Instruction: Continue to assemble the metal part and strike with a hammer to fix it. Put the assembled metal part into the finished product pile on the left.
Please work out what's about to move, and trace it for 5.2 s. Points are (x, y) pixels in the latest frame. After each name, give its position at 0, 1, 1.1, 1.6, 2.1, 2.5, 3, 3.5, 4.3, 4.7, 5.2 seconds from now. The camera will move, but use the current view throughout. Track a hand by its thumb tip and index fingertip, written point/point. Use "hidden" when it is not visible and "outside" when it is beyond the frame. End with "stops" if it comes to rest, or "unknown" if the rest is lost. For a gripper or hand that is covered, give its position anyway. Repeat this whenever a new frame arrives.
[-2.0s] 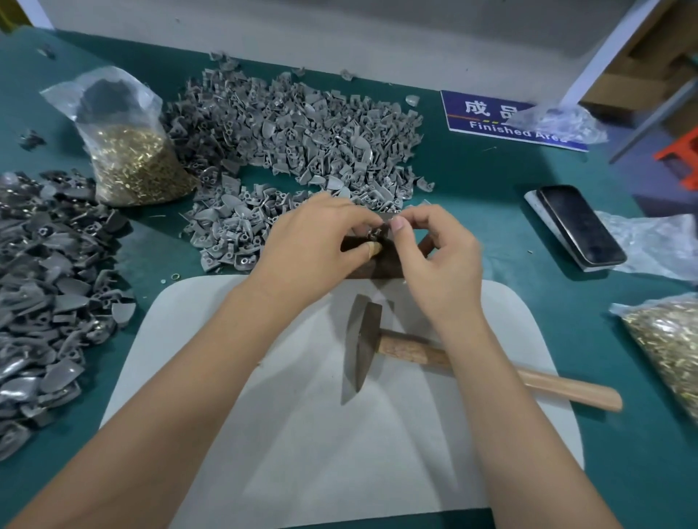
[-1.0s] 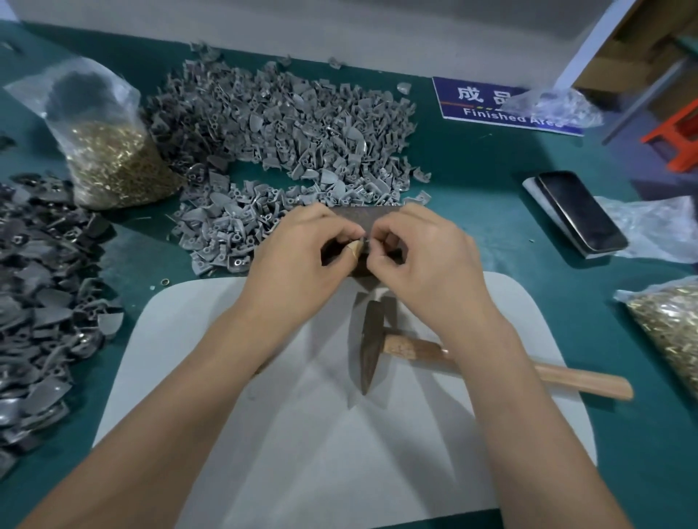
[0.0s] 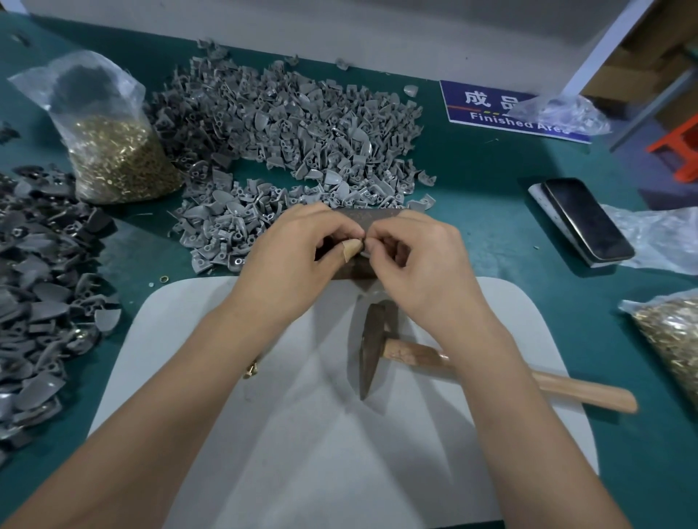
wooden-handled hammer: (442, 360) (453, 364) (458, 364) (483, 249) (473, 255) (464, 264) (480, 259) (481, 261) (471, 316) (451, 339) (463, 334)
small grey metal part: (363, 248) (368, 247) (365, 245) (363, 240) (362, 242) (361, 240) (360, 241) (360, 241) (358, 240) (360, 241) (352, 224)
left hand: (356, 243)/(360, 235) (359, 239)/(359, 236) (359, 237)/(358, 232) (358, 234)/(357, 230) (355, 232)/(351, 227) (354, 235)/(348, 229) (351, 235)/(347, 229) (350, 236)/(347, 228) (346, 231)/(346, 228) (350, 229)/(348, 225) (337, 217)/(340, 215)
right hand: (377, 244)/(371, 249) (399, 373)/(399, 336) (410, 364)/(410, 342) (427, 206)/(417, 191) (441, 207)/(430, 179) (418, 218)/(406, 197) (438, 215)/(425, 192) (441, 214)/(432, 191) (416, 315)/(412, 288) (390, 332)/(394, 319) (360, 231)/(349, 214)

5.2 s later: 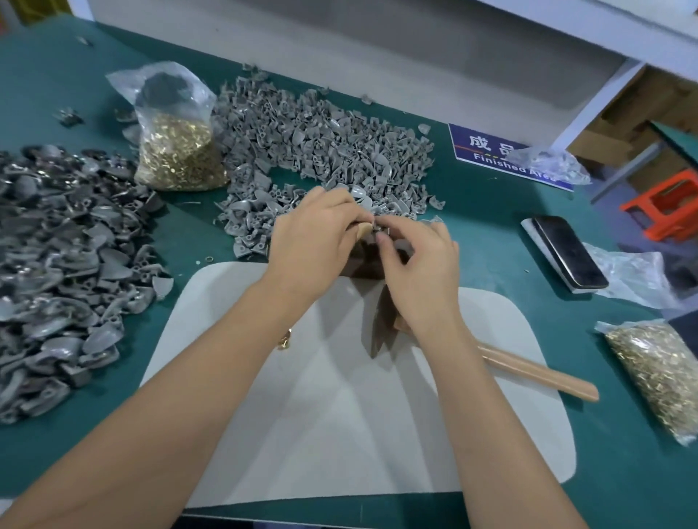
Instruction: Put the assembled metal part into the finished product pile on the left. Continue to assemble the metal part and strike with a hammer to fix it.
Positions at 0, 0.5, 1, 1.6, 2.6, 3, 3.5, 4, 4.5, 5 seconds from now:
small grey metal part: (378, 228) (213, 227) (7, 262) hidden hidden hidden hidden hidden hidden hidden
left hand: (368, 220)/(369, 220) (196, 239)/(195, 230) outside (201, 292)/(207, 275) (228, 328)/(239, 323) (221, 323)/(220, 329) (214, 323)/(201, 337) (177, 339)/(189, 312) (202, 316)/(205, 318) (318, 267)/(326, 290)
right hand: (384, 234)/(375, 219) (226, 228)/(215, 223) (14, 256)/outside (238, 251)/(228, 249) (307, 319)/(301, 322) (306, 318)/(297, 322) (303, 319)/(294, 322) (298, 323)/(288, 325) (288, 314)/(279, 313) (329, 283)/(327, 270)

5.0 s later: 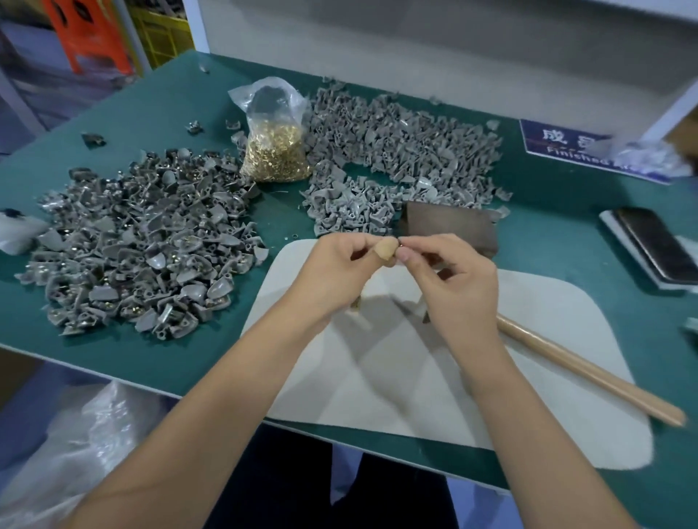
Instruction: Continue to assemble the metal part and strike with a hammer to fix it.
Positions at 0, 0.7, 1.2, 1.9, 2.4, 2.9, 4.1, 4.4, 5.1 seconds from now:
wooden-handled hammer: (518, 333) (518, 333) (518, 333) (518, 333) (518, 333) (518, 333) (518, 333) (518, 333) (538, 315)
small brass rivet: (398, 244) hidden hidden (464, 226) (452, 219) hidden (445, 219) hidden hidden
left hand: (392, 238)/(398, 257) (391, 230)/(398, 210) (388, 225)/(394, 220) (444, 212)/(450, 208) (441, 215)/(442, 211) (437, 219)/(443, 213) (441, 218)/(445, 212) (441, 218)/(445, 212) (437, 221)/(441, 219)
right hand: (401, 252)/(400, 241) (452, 244)/(447, 242) (446, 238)/(443, 237) (470, 231)/(465, 229) (459, 217)/(455, 221) (454, 212)/(448, 217) (452, 219)/(445, 225) (454, 219)/(449, 226) (495, 301)/(495, 296)

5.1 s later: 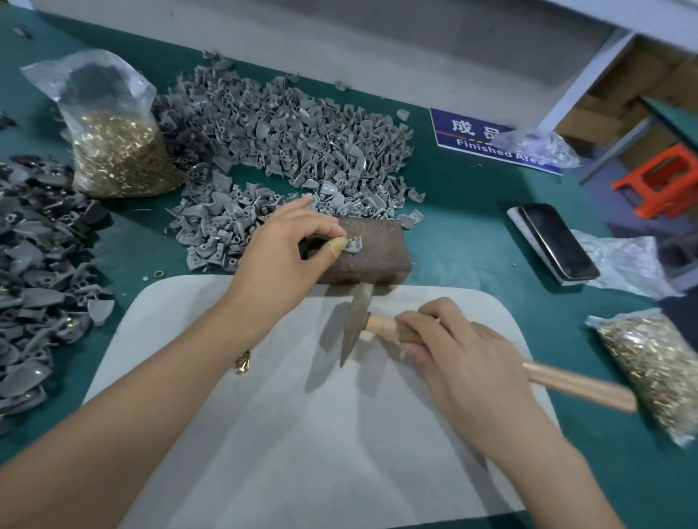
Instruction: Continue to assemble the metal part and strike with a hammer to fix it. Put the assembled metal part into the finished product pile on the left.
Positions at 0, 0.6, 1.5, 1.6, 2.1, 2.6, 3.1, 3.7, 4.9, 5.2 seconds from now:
wooden-handled hammer: (453, 349) (453, 261) (459, 277) (468, 273) (467, 274) (466, 269) (451, 365) (441, 371) stops
small grey metal part: (353, 244) (355, 242) (351, 245) (354, 244) (354, 244) (353, 243) (354, 244) (207, 264) hidden hidden
left hand: (340, 241)/(344, 238) (340, 242)/(347, 239) (343, 244)/(350, 238) (342, 241)/(349, 238) (342, 241)/(349, 237) (340, 239)/(347, 237) (341, 241)/(346, 240) (189, 265)/(202, 263) (167, 368)/(175, 343) (201, 346)/(205, 326)
right hand: (407, 336)/(409, 325) (417, 225)/(411, 210) (401, 239)/(396, 222) (428, 223)/(421, 203) (421, 229)/(416, 214) (424, 231)/(418, 212) (392, 354)/(393, 328) (231, 256)/(218, 252) (240, 308)/(233, 313) (269, 330)/(260, 317)

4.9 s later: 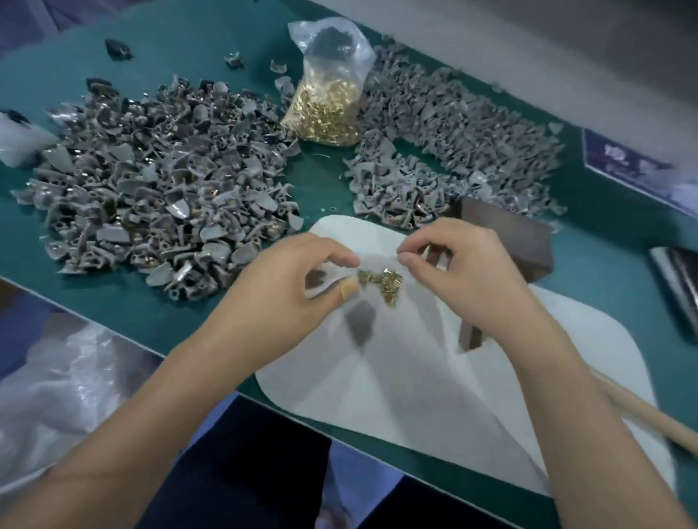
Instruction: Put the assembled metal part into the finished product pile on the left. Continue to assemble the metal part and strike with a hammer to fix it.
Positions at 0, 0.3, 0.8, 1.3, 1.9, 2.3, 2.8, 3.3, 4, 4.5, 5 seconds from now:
small grey metal part: hidden hidden hidden hidden hidden (514, 195) (513, 238) stops
small brass rivet: hidden hidden hidden (409, 267) (477, 249) (522, 237) (578, 221) (573, 228) (515, 232) stops
left hand: (355, 279)/(362, 263) (365, 276)/(372, 261) (398, 221)/(408, 217) (413, 218)/(420, 202) (431, 254)/(432, 242) (512, 210)/(515, 201) (519, 251)/(522, 222) (500, 233)/(519, 218) (504, 235)/(509, 230) stops
right hand: (405, 256)/(400, 257) (416, 283)/(412, 269) (406, 283)/(399, 260) (417, 270)/(419, 270) (505, 241)/(503, 229) (549, 224)/(547, 222) (582, 221)/(570, 236) (580, 225)/(567, 241) (526, 229)/(524, 235) (521, 231)/(514, 233) (523, 239)/(520, 239)

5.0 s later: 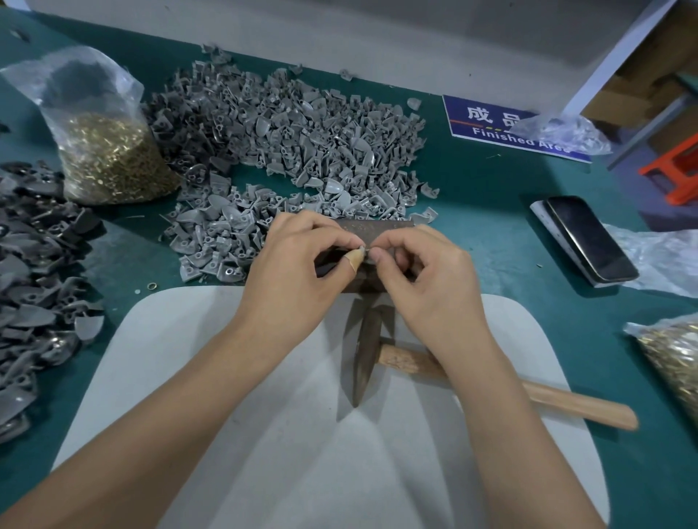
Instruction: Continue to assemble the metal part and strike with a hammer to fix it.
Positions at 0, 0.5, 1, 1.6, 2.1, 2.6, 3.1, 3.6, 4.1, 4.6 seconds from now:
wooden-handled hammer: (440, 368) (440, 368) (440, 368) (440, 368) (560, 314) (512, 274) (503, 282) (508, 286) (486, 368) (458, 371)
right hand: (378, 253)/(373, 254) (377, 239)/(374, 254) (379, 248)/(369, 259) (393, 344)/(401, 325) (492, 281)/(476, 251) (456, 228)/(446, 206) (452, 234)/(441, 208) (460, 235)/(451, 208) (427, 349)/(411, 321) (399, 265)/(396, 238)

